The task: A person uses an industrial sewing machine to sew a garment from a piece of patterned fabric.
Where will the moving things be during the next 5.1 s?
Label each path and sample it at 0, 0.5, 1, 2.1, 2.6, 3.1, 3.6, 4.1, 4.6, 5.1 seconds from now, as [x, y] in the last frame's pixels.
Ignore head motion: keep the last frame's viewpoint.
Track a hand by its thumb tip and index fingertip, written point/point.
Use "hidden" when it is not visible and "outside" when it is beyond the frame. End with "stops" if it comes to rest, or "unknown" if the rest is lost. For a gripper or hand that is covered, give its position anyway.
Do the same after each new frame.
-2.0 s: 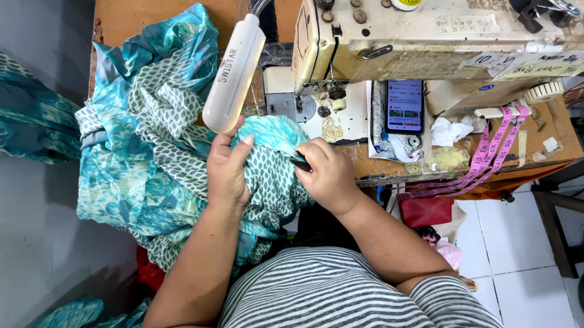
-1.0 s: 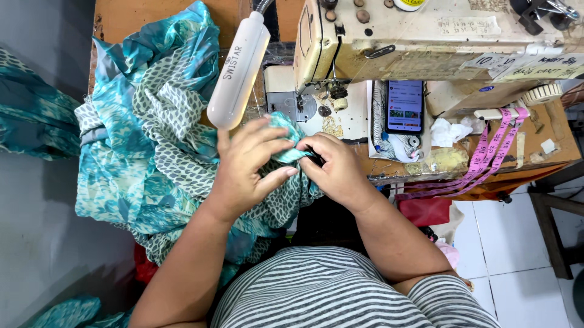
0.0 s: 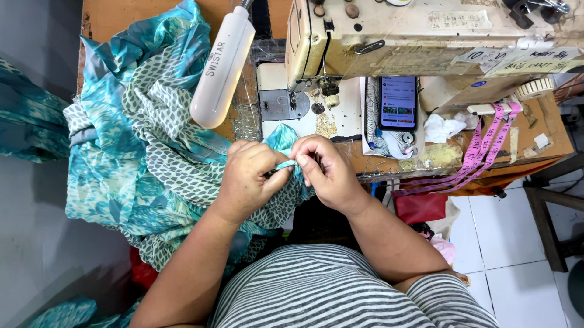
teal and white patterned garment: [161, 155] [171, 155] [173, 148] [171, 146] [166, 150] [162, 151] [165, 154] stops
small black thread snips: [318, 162] [399, 170] [340, 174] [336, 181] [340, 170] [355, 155] [326, 164] [329, 167] [332, 170] [336, 173]
left hand: [290, 165]/[286, 165] [293, 176]/[284, 171] [301, 169]/[293, 164] [297, 166]/[300, 161] [297, 176]/[296, 171] [284, 167]/[284, 160] [283, 162]/[279, 147] [293, 167]/[291, 167] [279, 164]/[282, 167] [279, 166]/[281, 156]
right hand: [301, 153]/[301, 160] [369, 165]/[366, 166] [323, 165]/[323, 166] [311, 184]/[317, 171] [319, 165]/[317, 169] [339, 144]/[339, 145] [307, 169]/[304, 159] [306, 169]/[299, 170] [324, 150]/[319, 151] [309, 167]/[301, 158]

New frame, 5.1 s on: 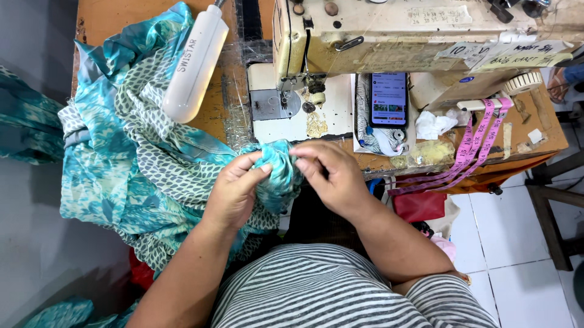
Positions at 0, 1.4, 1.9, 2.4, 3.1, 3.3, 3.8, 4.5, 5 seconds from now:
small black thread snips: [322, 170] [302, 164] [301, 164] [298, 167] [308, 175] [310, 175] [328, 157] [311, 177] [316, 162]
left hand: [268, 165]/[271, 155] [274, 162]/[283, 164] [273, 161]/[282, 163] [276, 161]/[283, 165] [284, 166]/[290, 175] [284, 167]/[289, 179] [282, 164]/[285, 178] [284, 167]/[286, 180] [277, 161]/[284, 170]
right hand: [295, 165]/[288, 156] [302, 169]/[301, 155] [304, 169]/[299, 156] [300, 170]/[298, 161] [293, 170]/[299, 167] [295, 167]/[302, 169] [306, 153]/[308, 153] [293, 166]/[300, 168] [302, 171]/[312, 143]

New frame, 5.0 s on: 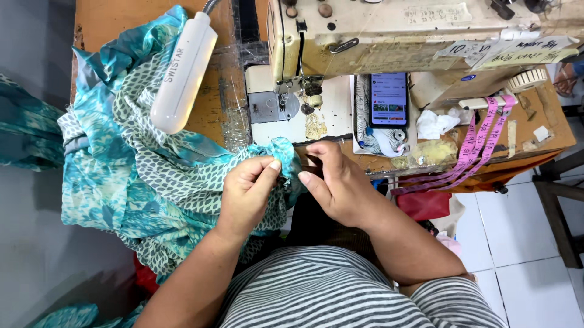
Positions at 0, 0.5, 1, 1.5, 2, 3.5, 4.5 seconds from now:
teal and white patterned garment: [152, 159] [154, 155] [153, 157] [152, 157] [152, 160] [215, 155] [152, 159]
small black thread snips: [315, 164] [313, 173] [312, 177] [312, 180] [323, 174] [327, 178] [302, 163]
left hand: [276, 163]/[283, 171] [291, 172]/[290, 180] [287, 174]/[287, 184] [278, 163]/[287, 169] [303, 183]/[295, 168] [297, 172]/[295, 169] [287, 155]/[295, 156]
right hand: [301, 173]/[310, 144] [303, 183]/[304, 163] [302, 182]/[301, 171] [290, 191]/[301, 168] [300, 182]/[304, 168] [317, 179]/[315, 170] [308, 175]/[307, 158]

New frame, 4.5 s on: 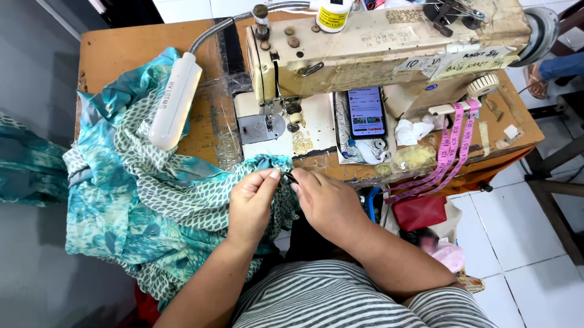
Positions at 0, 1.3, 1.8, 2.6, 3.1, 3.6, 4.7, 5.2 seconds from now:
teal and white patterned garment: [153, 184] [155, 184] [155, 184] [152, 183] [153, 186] [161, 186] [165, 177] [150, 189]
small black thread snips: [290, 178] [287, 173] hidden hidden [306, 177] [307, 185] [298, 184] [291, 160]
left hand: [276, 171]/[283, 172] [277, 173]/[282, 186] [273, 173]/[280, 190] [274, 178]/[274, 192] [273, 181]/[279, 191] [284, 192]/[283, 184] [273, 197]/[272, 192] [263, 185]/[265, 176]
right hand: [296, 188]/[294, 173] [298, 184]/[296, 180] [299, 184]/[297, 179] [298, 189]/[287, 174] [289, 193]/[287, 172] [299, 192]/[300, 180] [291, 191]/[287, 179] [278, 163]/[276, 157]

